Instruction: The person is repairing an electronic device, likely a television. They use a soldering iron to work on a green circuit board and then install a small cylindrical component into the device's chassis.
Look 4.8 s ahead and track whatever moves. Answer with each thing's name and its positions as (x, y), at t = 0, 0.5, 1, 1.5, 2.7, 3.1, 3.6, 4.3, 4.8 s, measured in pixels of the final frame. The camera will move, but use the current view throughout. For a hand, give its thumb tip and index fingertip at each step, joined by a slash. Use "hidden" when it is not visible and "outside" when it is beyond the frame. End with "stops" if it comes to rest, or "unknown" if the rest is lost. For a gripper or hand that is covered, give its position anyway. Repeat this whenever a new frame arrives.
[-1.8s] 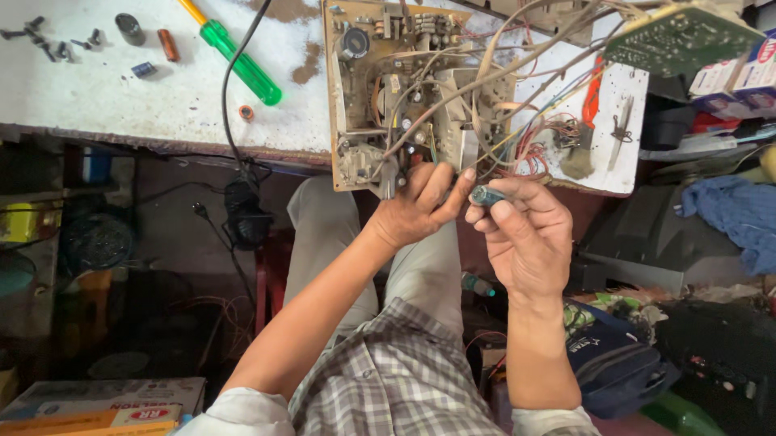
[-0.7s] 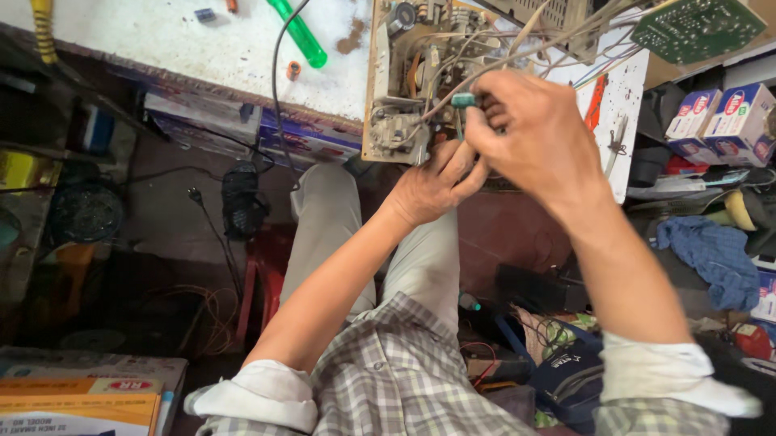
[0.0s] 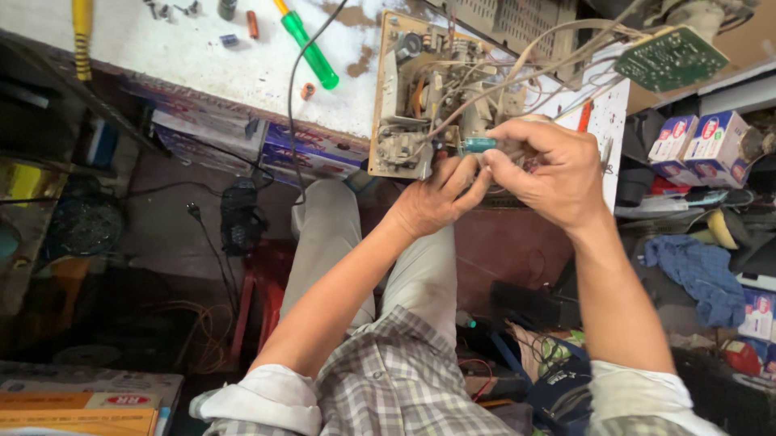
teal cylindrical capacitor: (479, 144) (498, 151) (509, 125) (458, 119) (450, 117) hidden hidden (458, 130) (467, 123)
right hand: (493, 155)/(495, 134) (509, 161)/(513, 137) (517, 141)/(525, 124) (467, 126)/(476, 119) (461, 128)/(469, 116) (457, 126)/(462, 112) (463, 137)/(466, 115) (476, 143)/(469, 123) (483, 130)/(480, 116)

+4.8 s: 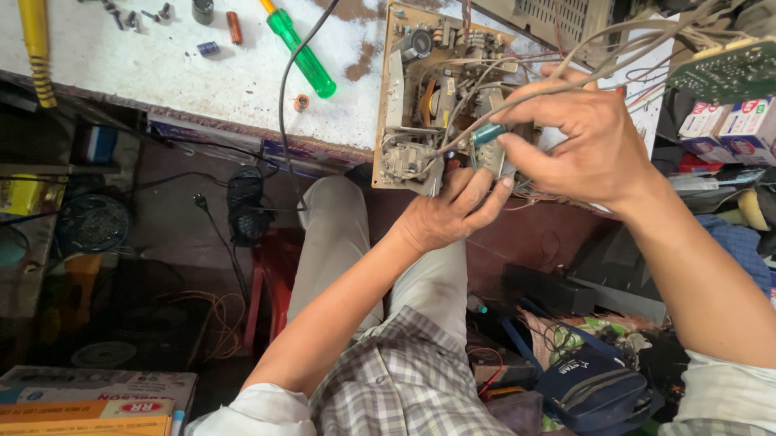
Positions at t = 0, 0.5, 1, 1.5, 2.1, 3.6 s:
teal cylindrical capacitor: (487, 133) (471, 125) hidden hidden hidden (589, 210)
large green and tan circuit board: (463, 99) (459, 100) (458, 101) (457, 104) (459, 105) (478, 111)
left hand: (482, 200)/(506, 185) (484, 199)/(508, 188) (482, 197)/(506, 188) (479, 197)/(503, 186) (481, 197)/(504, 186) (479, 195)/(519, 155)
right hand: (506, 142)/(503, 126) (484, 137)/(487, 122) (478, 137)/(483, 120) (477, 140)/(484, 125) (477, 136)/(483, 122) (588, 218)/(604, 199)

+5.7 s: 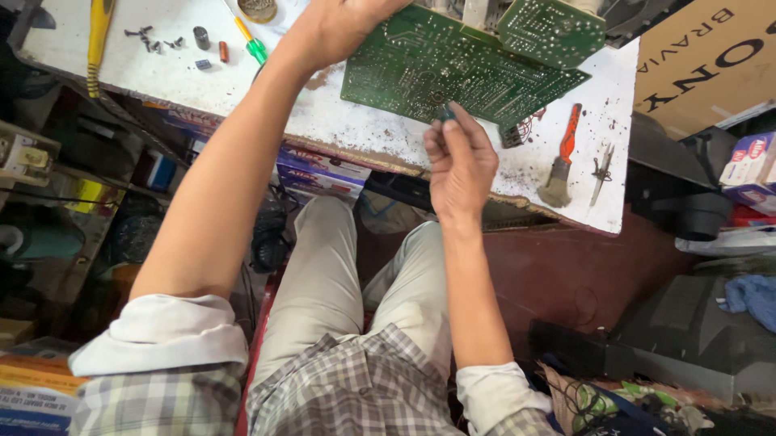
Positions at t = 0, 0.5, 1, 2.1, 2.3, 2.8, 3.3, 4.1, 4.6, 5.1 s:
teal cylindrical capacitor: (446, 114) (446, 97) (443, 97) (422, 190) (420, 186) (439, 106) (439, 95) stops
large green and tan circuit board: (455, 70) (456, 69) hidden (454, 88) (454, 88) (449, 72) (452, 71) (448, 71) (455, 68) (455, 69)
left hand: (389, 14)/outside outside/(394, 5) unknown
right hand: (454, 127)/(453, 110) (453, 111)/(452, 108) (448, 110)/(451, 105) (433, 192)/(430, 184) (434, 189)/(432, 185) (444, 120)/(446, 117) (441, 111)/(443, 109) stops

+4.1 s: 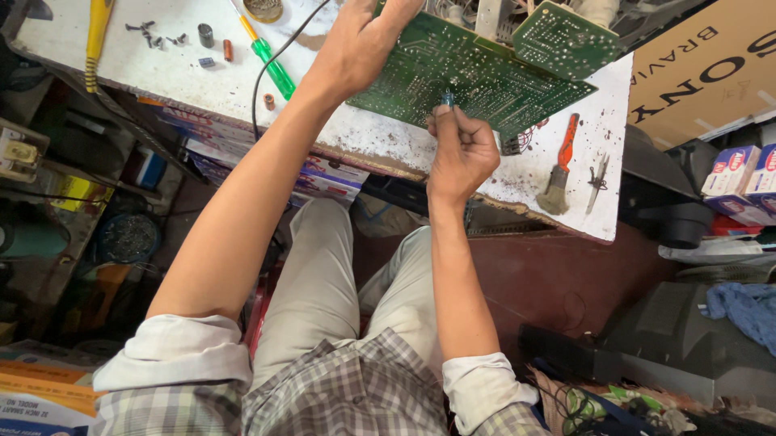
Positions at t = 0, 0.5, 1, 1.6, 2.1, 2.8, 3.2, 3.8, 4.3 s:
teal cylindrical capacitor: (449, 99) (451, 96) (451, 97) (454, 91) (463, 139) (436, 185) (431, 185) (456, 135) (456, 99)
left hand: outside/(406, 2) outside outside outside (377, 44)/(356, 23) (419, 180)/(426, 171) (415, 177)/(421, 172) (366, 75)/(349, 61) outside
right hand: (447, 110)/(448, 113) (451, 110)/(451, 109) (451, 111)/(452, 110) (451, 102)/(452, 103) (475, 149)/(470, 149) (450, 188)/(445, 183) (446, 189)/(441, 183) (456, 148)/(459, 139) (456, 112)/(462, 105)

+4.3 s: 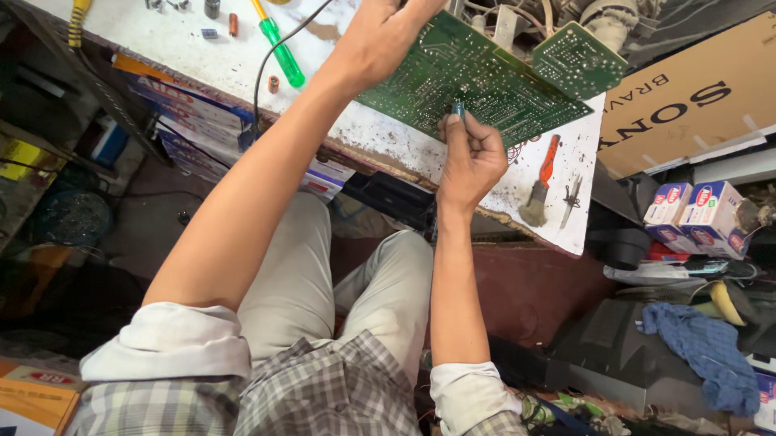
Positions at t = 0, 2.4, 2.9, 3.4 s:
teal cylindrical capacitor: (457, 109) (552, 159) (463, 183) (392, 145)
large green and tan circuit board: (467, 79) hidden hidden (473, 99)
right hand: (456, 121)/(462, 115) (547, 168)/(559, 163) (470, 184)/(463, 165) (381, 146)/(396, 137)

